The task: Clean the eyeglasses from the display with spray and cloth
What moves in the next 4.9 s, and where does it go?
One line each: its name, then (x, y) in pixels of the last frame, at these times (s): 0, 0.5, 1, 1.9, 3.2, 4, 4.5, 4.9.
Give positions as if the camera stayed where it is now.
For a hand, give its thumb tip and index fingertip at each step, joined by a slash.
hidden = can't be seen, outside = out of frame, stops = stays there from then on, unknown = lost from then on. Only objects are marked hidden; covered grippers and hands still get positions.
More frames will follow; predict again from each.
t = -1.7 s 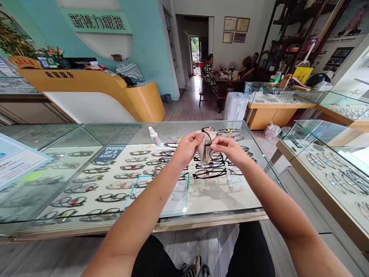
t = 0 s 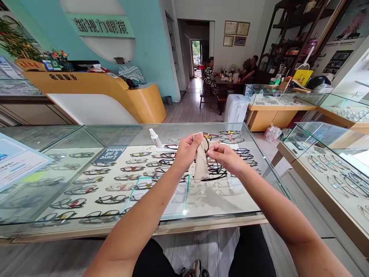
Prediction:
black round-frame eyeglasses: (206, 145) (221, 136) (213, 140) (206, 125) (218, 73) (217, 75) (220, 75) (216, 74)
beige cleaning cloth: (201, 160) (196, 148) (195, 144) (178, 136) (162, 93) (168, 94) (170, 95) (164, 91)
left hand: (203, 133)/(200, 146) (191, 124)/(194, 133) (213, 146)/(203, 126) (202, 130)/(177, 116) (202, 90)/(181, 70) (201, 88)/(182, 71) (204, 89)/(186, 76) (204, 85)/(177, 69)
right hand: (207, 152)/(210, 156) (225, 134)/(225, 139) (218, 139)/(220, 145) (218, 138)/(232, 118) (240, 93)/(254, 61) (239, 94)/(250, 65) (239, 93)/(255, 64) (236, 95)/(244, 72)

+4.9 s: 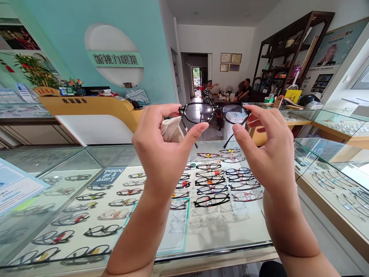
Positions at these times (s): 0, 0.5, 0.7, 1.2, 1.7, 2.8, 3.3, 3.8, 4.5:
left hand: (207, 122)/(183, 110) (208, 121)/(187, 104) (209, 121)/(188, 103) (209, 126)/(171, 101) (209, 125)/(173, 100) (205, 128)/(180, 103) unknown
right hand: (235, 128)/(241, 109) (237, 126)/(248, 102) (237, 127)/(248, 103) (233, 128)/(242, 102) (252, 120)/(250, 101) (254, 110)/(245, 113) (262, 114)/(251, 110) (261, 109)/(251, 110) (249, 111)/(241, 114)

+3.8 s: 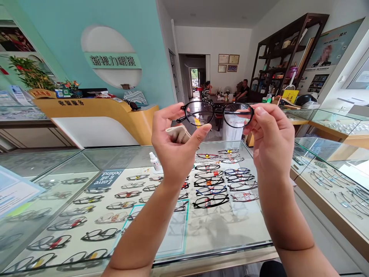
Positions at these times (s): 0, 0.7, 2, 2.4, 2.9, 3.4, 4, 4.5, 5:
black round-frame eyeglasses: (219, 114) (214, 115) (233, 127) (231, 148) (233, 163) (233, 166) (233, 166) (233, 166) hidden
beige cleaning cloth: hidden (172, 136) (190, 163) (179, 156) (180, 158) (181, 158) (182, 158) (183, 159) (188, 161)
thin gray-frame eyeglasses with red tag: hidden hidden (230, 160) (230, 160) (230, 160) (230, 160) (230, 159) (231, 159) (225, 148)
right hand: (257, 109)/(247, 110) (245, 112)/(238, 115) (233, 135)/(234, 133) (234, 155)/(236, 154) (238, 165)/(235, 166) (240, 164)/(235, 167) (240, 158)/(235, 161) (238, 162)/(232, 163) (232, 152)/(225, 150)

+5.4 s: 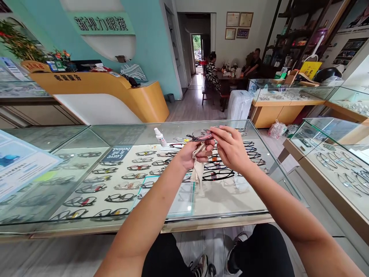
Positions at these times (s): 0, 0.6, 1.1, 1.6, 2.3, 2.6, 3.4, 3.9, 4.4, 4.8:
beige cleaning cloth: (198, 165) (203, 142) (188, 154) (188, 148) (198, 142) (202, 141) (192, 136) (177, 151) (175, 151) (182, 148)
small white spray bottle: (160, 138) (160, 138) (160, 138) (160, 138) (160, 138) (160, 138) (160, 138) (158, 135) (157, 132) (184, 126)
thin gray-frame eyeglasses with red tag: (203, 137) (216, 134) (222, 138) (232, 127) (223, 137) (227, 135) (241, 124) (249, 119) stops
left hand: (211, 137)/(210, 144) (219, 139)/(212, 144) (200, 131)/(193, 138) (185, 118)/(193, 127) (206, 138)/(204, 117) (209, 139)/(211, 131) (203, 130)/(200, 124) (166, 125)/(153, 129) (166, 126)/(162, 127) (187, 119)/(185, 122)
right hand: (219, 145)/(206, 133) (219, 136)/(218, 138) (226, 138)/(228, 141) (234, 129)/(234, 132) (226, 140)/(224, 141) (229, 135)/(228, 137) (246, 120)/(245, 123) (253, 117)/(252, 120) (250, 120)/(249, 121) (252, 122)/(250, 122)

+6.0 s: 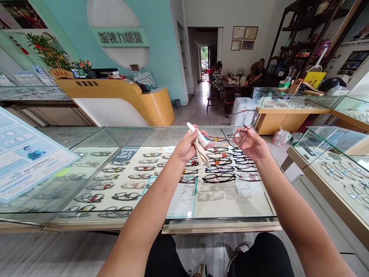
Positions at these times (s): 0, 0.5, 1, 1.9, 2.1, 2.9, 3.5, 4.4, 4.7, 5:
beige cleaning cloth: (201, 153) (202, 158) (204, 157) (211, 152) (192, 138) (170, 136) (157, 135) (215, 154) (220, 150) (215, 150)
small white spray bottle: (198, 135) (202, 137) (198, 137) (216, 148) (196, 132) (165, 137) (170, 141) stops
thin gray-frame eyeglasses with red tag: (244, 129) (242, 131) (225, 140) (225, 139) (227, 138) (231, 136) (231, 136) (224, 141) (228, 138) (229, 139)
left hand: (200, 130)/(197, 128) (203, 133)/(204, 136) (190, 123)/(202, 141) (222, 147)/(216, 148) (202, 132)/(197, 134) (170, 138)/(166, 138) (168, 130)/(160, 134) (216, 140)/(214, 140) (209, 132)/(218, 143) (216, 137)/(218, 140)
right hand: (247, 130)/(246, 131) (244, 134)/(243, 134) (227, 143)/(229, 146) (227, 139)/(228, 143) (230, 137)/(230, 141) (233, 134)/(233, 139) (233, 134)/(234, 139) (227, 142)/(228, 146) (231, 139)/(231, 143) (232, 138)/(231, 142)

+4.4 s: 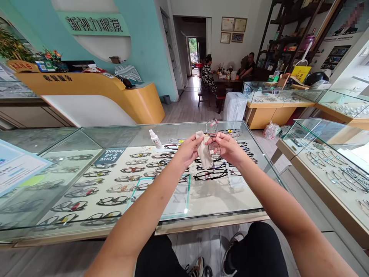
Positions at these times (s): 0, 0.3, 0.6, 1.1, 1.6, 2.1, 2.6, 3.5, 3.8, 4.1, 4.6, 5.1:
beige cleaning cloth: (205, 151) (209, 147) (205, 147) (205, 144) (212, 147) (213, 152) (215, 150) (215, 150) (212, 151) (209, 153) (211, 150) (204, 153)
thin gray-frame eyeglasses with red tag: (213, 138) (217, 134) (218, 135) (219, 133) (223, 130) (219, 133) (217, 133) (218, 133) (216, 132) (214, 134) (215, 134) (217, 132)
left hand: (205, 137)/(203, 137) (198, 129)/(208, 139) (205, 134)/(208, 137) (202, 132)/(204, 137) (214, 141)/(210, 144) (219, 146)/(209, 143) (223, 150)/(223, 149) (221, 150)/(222, 146) (221, 148)/(219, 145) (213, 141)/(215, 145) (218, 145)/(217, 143) (202, 132)/(209, 138)
right hand: (216, 138)/(217, 142) (220, 135)/(220, 139) (221, 134)/(221, 138) (221, 132)/(222, 137) (220, 131)/(222, 135) (217, 134)/(219, 138) (218, 134)/(219, 139) (220, 132)/(220, 138) (218, 135)/(218, 142) (216, 136)/(214, 142) (217, 134)/(213, 140) (219, 133)/(217, 138)

